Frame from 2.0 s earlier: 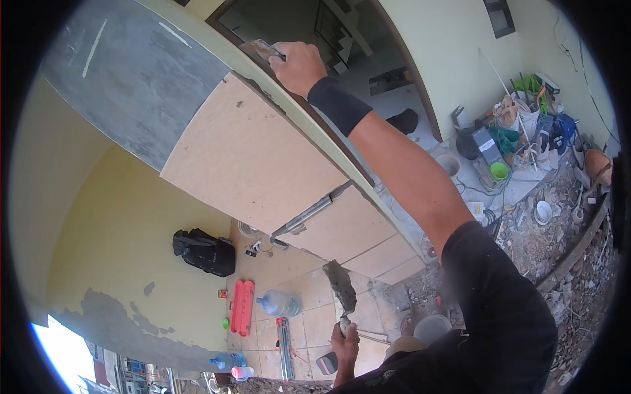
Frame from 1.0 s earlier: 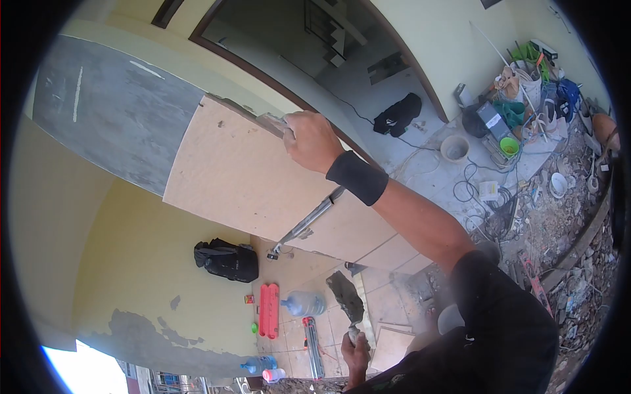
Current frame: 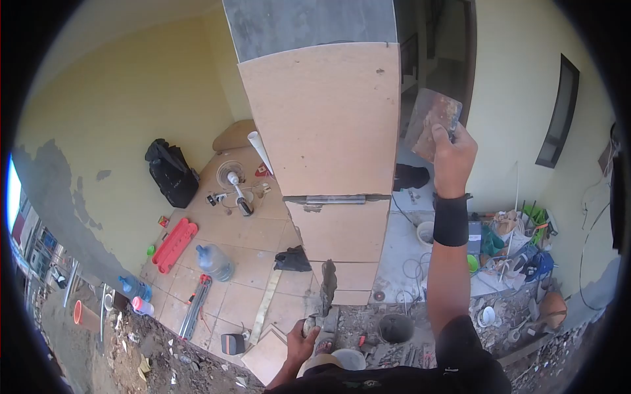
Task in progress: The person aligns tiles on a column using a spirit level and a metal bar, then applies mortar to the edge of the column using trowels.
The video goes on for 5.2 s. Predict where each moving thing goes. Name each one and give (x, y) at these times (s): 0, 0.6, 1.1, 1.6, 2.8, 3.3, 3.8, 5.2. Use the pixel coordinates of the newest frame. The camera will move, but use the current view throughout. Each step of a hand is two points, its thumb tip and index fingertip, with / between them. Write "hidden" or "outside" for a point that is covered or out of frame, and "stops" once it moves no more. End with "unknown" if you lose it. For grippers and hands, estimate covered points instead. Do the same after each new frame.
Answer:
mortar trowel with handle: (326, 295) (304, 285) (288, 292) (309, 309) (354, 325) (352, 327) (340, 318) (289, 298)
rusty flat metal scraper: (434, 124) (404, 179) (394, 179) (432, 247) (433, 305) (429, 305) (410, 303) (345, 302)
left hand: (317, 328)/(311, 325) (287, 312)/(283, 308) (278, 319)/(275, 316) (305, 335)/(303, 339) (347, 349)/(344, 352) (346, 351)/(342, 356) (331, 348)/(325, 348) (272, 326)/(272, 318)
right hand: (439, 125)/(433, 120) (411, 176)/(408, 169) (400, 175)/(397, 170) (437, 246)/(435, 237) (439, 303)/(437, 298) (435, 303)/(432, 297) (417, 299)/(414, 292) (350, 302)/(349, 294)

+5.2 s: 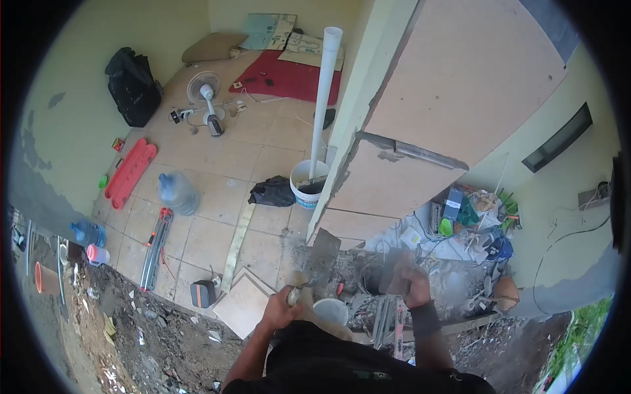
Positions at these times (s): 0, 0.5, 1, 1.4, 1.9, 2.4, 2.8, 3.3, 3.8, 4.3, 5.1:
mortar trowel with handle: (319, 262) (301, 212) (256, 189) (231, 190) (211, 174) (205, 169) (202, 163) (203, 163) (208, 161) (242, 163) (292, 135)
rusty flat metal scraper: (397, 272) (383, 288) (337, 312) (247, 259) (201, 280) (191, 275) (184, 271) (181, 265) (192, 234) (271, 212) (251, 131)
left hand: (302, 302)/(295, 289) (266, 219)/(275, 212) (226, 195)/(234, 192) (206, 183)/(212, 181) (189, 173)/(193, 173) (186, 166)/(190, 166) (183, 162)/(186, 162) (184, 161)/(186, 160) (187, 159)/(189, 157) (213, 162)/(219, 159) (250, 139)/(261, 138)
right hand: (406, 273)/(401, 263) (390, 290)/(389, 287) (340, 315)/(336, 309) (247, 263)/(254, 260) (199, 286)/(206, 286) (187, 279)/(194, 280) (181, 275)/(185, 274) (179, 268)/(185, 267) (187, 232)/(195, 240) (267, 215)/(278, 217) (242, 136)/(253, 134)

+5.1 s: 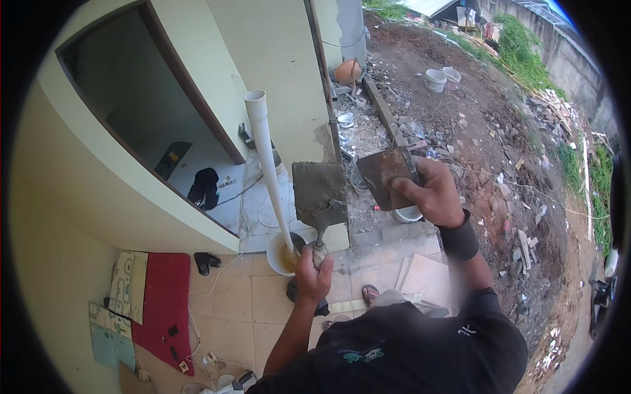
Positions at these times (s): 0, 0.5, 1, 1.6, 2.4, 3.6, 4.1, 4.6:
mortar trowel with handle: (319, 205) (314, 197) (297, 220) (295, 225) (302, 190) (287, 192) (290, 196) (300, 198)
rusty flat metal scraper: (388, 177) (360, 170) (336, 28) (322, 21) (354, 97) outside outside outside
left hand: (329, 255)/(321, 248) (323, 247)/(307, 233) (311, 265)/(294, 255) (311, 269)/(296, 261) (313, 247)/(297, 235) (304, 246)/(285, 235) (307, 248)/(288, 237) (314, 251)/(297, 240)
right hand: (398, 183)/(392, 174) (375, 177)/(376, 164) (343, 28)/(342, 25) (334, 25)/(341, 19) (361, 100)/(365, 91) outside outside outside

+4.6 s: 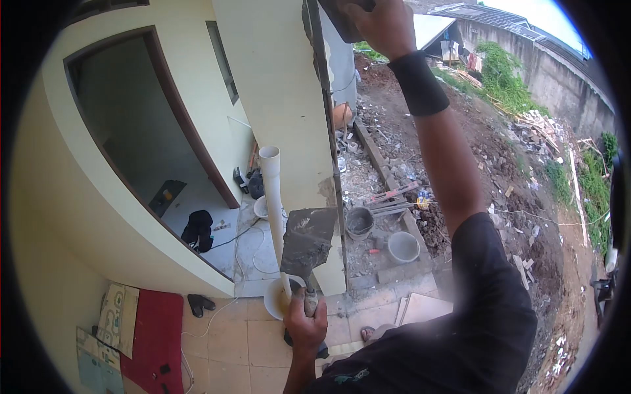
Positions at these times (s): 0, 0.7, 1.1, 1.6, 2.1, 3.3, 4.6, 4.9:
mortar trowel with handle: (307, 249) (306, 260) (314, 258) (312, 242) (310, 246) (313, 261) (312, 270) (313, 271)
rusty flat metal scraper: (344, 16) (350, 102) (318, 10) (354, 211) (357, 172) (353, 91) (342, 166) (346, 145)
left hand: (322, 299)/(304, 289) (323, 307)/(305, 297) (327, 304)/(309, 293) (329, 296)/(311, 284) (326, 295)/(308, 285) (329, 307)/(311, 297) (327, 314)/(310, 303) (327, 313)/(310, 304)
right hand: (352, 8)/(359, 10) (360, 103)/(365, 98) (334, 7)/(342, 9) (359, 215)/(365, 208) (361, 179)/(367, 175) (360, 94)/(363, 92) (349, 166)/(356, 163) (351, 151)/(357, 148)

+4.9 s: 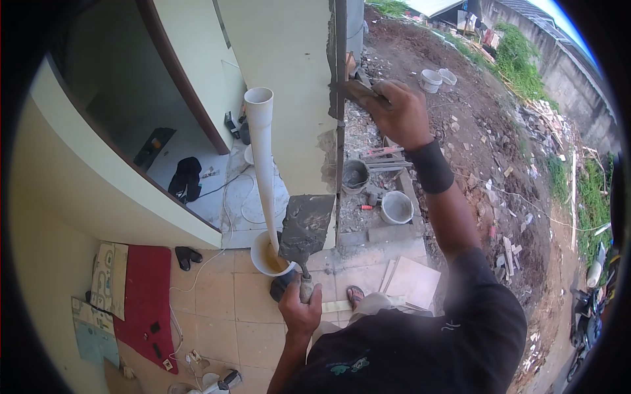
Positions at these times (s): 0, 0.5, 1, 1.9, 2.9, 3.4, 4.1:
mortar trowel with handle: (305, 236) (303, 233) (304, 234) (303, 236) (309, 240) (314, 248) (297, 265)
rusty flat metal scraper: (358, 95) outside outside outside (390, 190) (343, 151) (336, 146)
left hand: (318, 286)/(300, 275) (317, 283)/(300, 272) (321, 285)/(301, 273) (320, 287)/(302, 275) (325, 288)/(310, 282) (330, 292)/(314, 285) (315, 307)/(302, 299)
right hand: (364, 103)/(371, 100) outside outside outside (390, 187)/(389, 181) (351, 160)/(354, 157) (337, 144)/(341, 139)

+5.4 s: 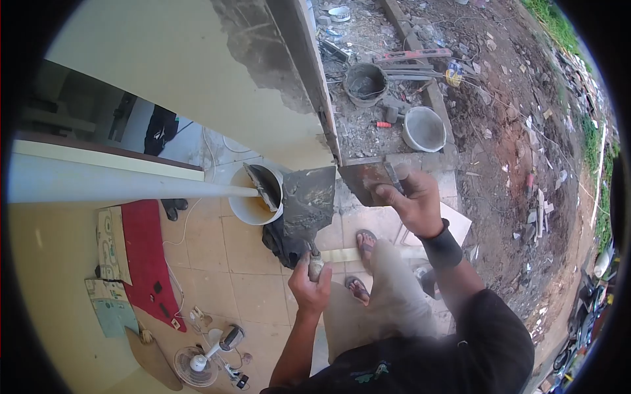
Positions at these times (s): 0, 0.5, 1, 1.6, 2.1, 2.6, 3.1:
mortar trowel with handle: (309, 212) (322, 186) (313, 201) (294, 213) (299, 219) (302, 223) (303, 224)
rusty flat metal scraper: (373, 181) (326, 210) (328, 218) (345, 113) (334, 80) (321, 133) (345, 98)
left hand: (326, 262)/(311, 252) (333, 229)/(321, 222) (331, 236)/(316, 230) (319, 243)/(303, 236) (322, 249)/(309, 244) (325, 252)/(312, 247) (324, 254)/(312, 249)
right hand: (379, 191)/(379, 180) (340, 207)/(342, 205) (340, 217)/(345, 219) (354, 118)/(353, 105) (342, 81)/(349, 72) (337, 133)/(345, 125) (356, 101)/(362, 87)

